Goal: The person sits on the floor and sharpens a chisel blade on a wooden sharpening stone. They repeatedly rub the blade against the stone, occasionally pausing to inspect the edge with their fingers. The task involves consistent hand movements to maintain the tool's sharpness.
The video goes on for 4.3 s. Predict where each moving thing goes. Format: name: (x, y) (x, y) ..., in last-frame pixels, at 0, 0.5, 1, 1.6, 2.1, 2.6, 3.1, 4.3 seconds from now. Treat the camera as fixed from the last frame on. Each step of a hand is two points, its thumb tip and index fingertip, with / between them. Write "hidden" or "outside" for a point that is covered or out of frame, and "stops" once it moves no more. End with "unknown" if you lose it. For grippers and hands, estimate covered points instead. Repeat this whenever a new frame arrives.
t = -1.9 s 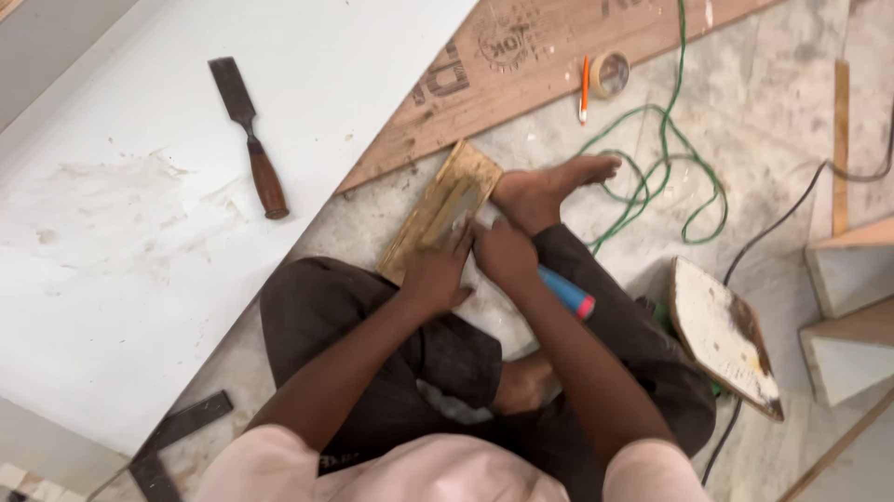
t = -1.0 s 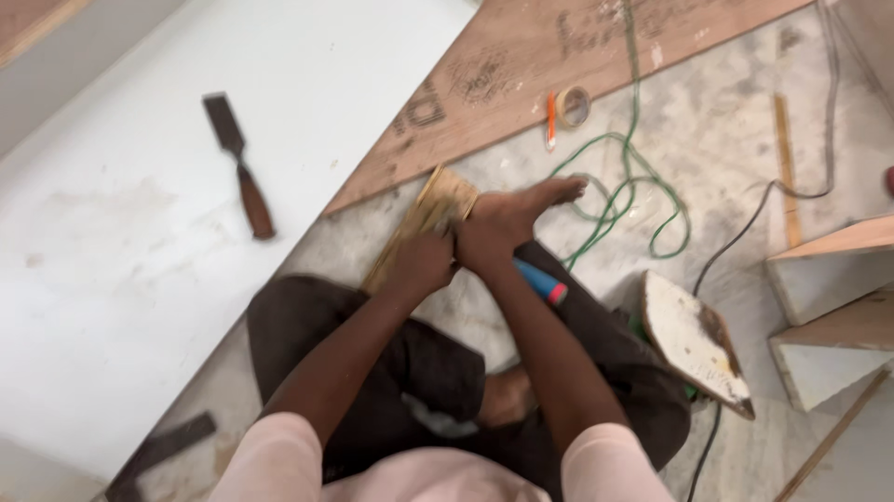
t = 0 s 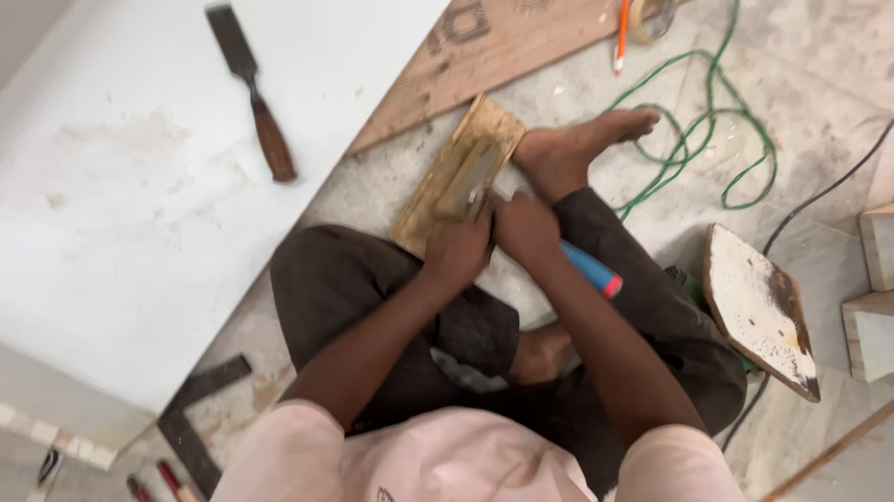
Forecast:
chisel with blue and red handle: (545, 243) (558, 216) (551, 231) (536, 268) (535, 241) (570, 207) (536, 266) (519, 255)
left hand: (488, 239)/(488, 197) (506, 211)/(500, 181) (502, 234)/(494, 202) (478, 270)/(473, 225) (475, 237)/(474, 202) (512, 199)/(508, 183) (505, 253)/(502, 230) (468, 266)/(469, 218)
right hand: (497, 212)/(489, 196) (504, 185)/(505, 172) (499, 208)/(499, 197) (486, 244)/(473, 223) (490, 222)/(482, 203) (517, 187)/(518, 172) (557, 218)/(527, 229) (479, 236)/(473, 202)

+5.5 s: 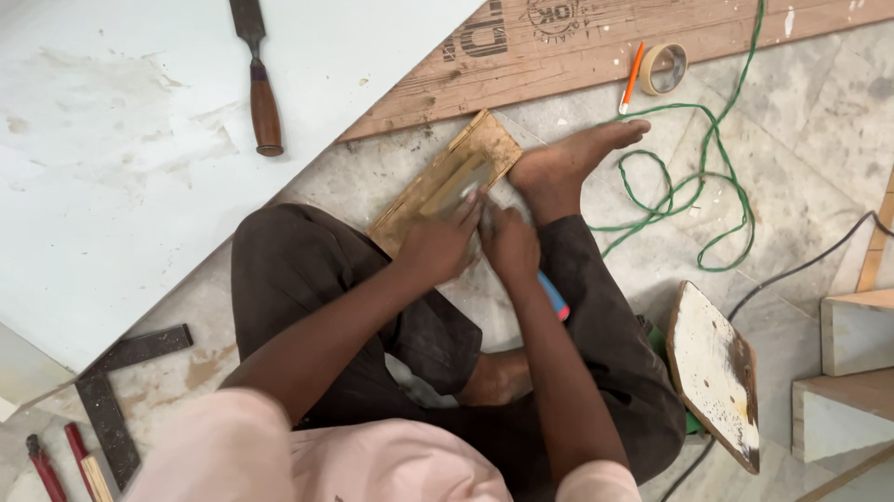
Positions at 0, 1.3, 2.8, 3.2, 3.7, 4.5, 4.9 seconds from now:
chisel with blue and red handle: (515, 254) (502, 267) (526, 252) (524, 256) (523, 260) (549, 218) (554, 220)
left hand: (474, 262)/(474, 211) (448, 279)/(451, 223) (465, 254)/(474, 201) (458, 254)/(470, 203) (458, 262)/(470, 209) (494, 225)/(502, 165) (500, 223)/(505, 162)
right hand: (483, 223)/(483, 197) (463, 240)/(460, 206) (482, 221)/(486, 197) (483, 221)/(484, 201) (478, 227)/(484, 200) (508, 177)/(507, 165) (506, 180)/(507, 166)

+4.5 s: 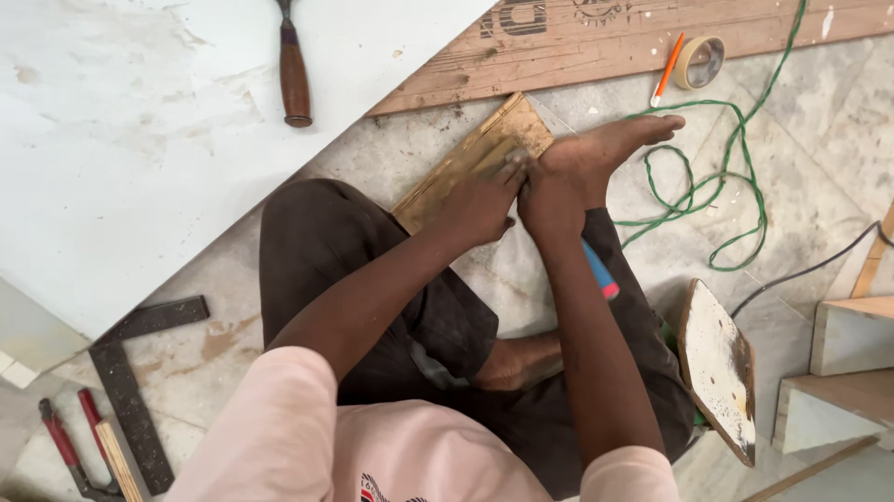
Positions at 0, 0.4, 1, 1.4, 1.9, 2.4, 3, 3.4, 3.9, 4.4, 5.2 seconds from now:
chisel with blue and red handle: (564, 224) (568, 226) (560, 238) (516, 298) (532, 331) (524, 289) (518, 253) (529, 223) (540, 223) (537, 232) (517, 308)
left hand: (508, 229)/(520, 168) (513, 226)/(523, 165) (505, 237)/(517, 174) (484, 309)/(483, 270) (536, 309)/(526, 287) (508, 239)/(503, 249) (462, 243)/(475, 204) (482, 216)/(493, 177) (497, 212)/(504, 172) (493, 228)/(502, 179) (484, 285)/(478, 269)
right hand: (524, 180)/(524, 167) (522, 182)/(523, 168) (518, 191)/(521, 181) (497, 251)/(487, 236) (566, 293)/(527, 279) (500, 271)/(534, 241) (484, 225)/(487, 192) (501, 194)/(506, 163) (504, 187)/(509, 160) (505, 194)/(507, 168) (543, 262)/(516, 259)

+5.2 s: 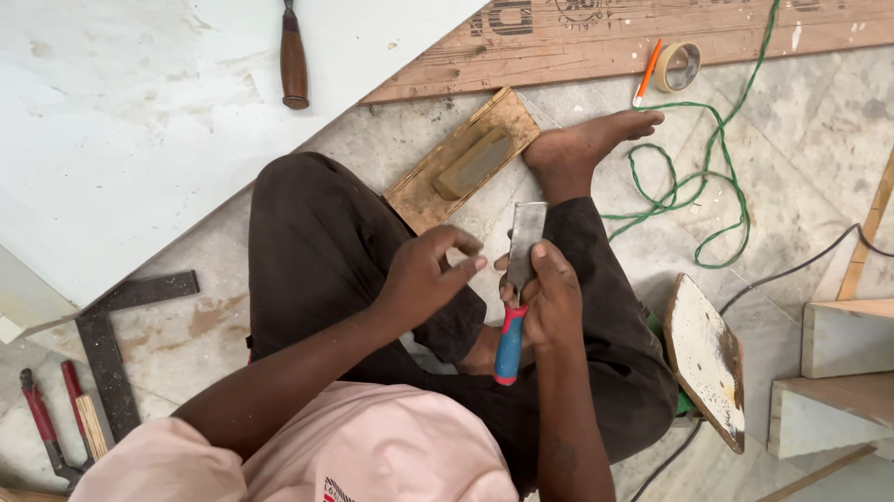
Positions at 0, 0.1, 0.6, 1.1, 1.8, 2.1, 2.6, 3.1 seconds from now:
left hand: (482, 263)/(477, 249) (484, 249)/(481, 237) (497, 234)/(495, 226) (505, 231)/(500, 230) (506, 238)/(495, 239) (515, 240)/(509, 239) (524, 221)/(517, 220) (468, 171)/(475, 166)
right hand: (541, 247)/(516, 247) (539, 254)/(513, 254) (528, 259)/(500, 256) (532, 264)/(505, 257) (529, 271)/(504, 261) (522, 273)/(500, 259) (518, 272)/(499, 259) (525, 264)/(502, 255)

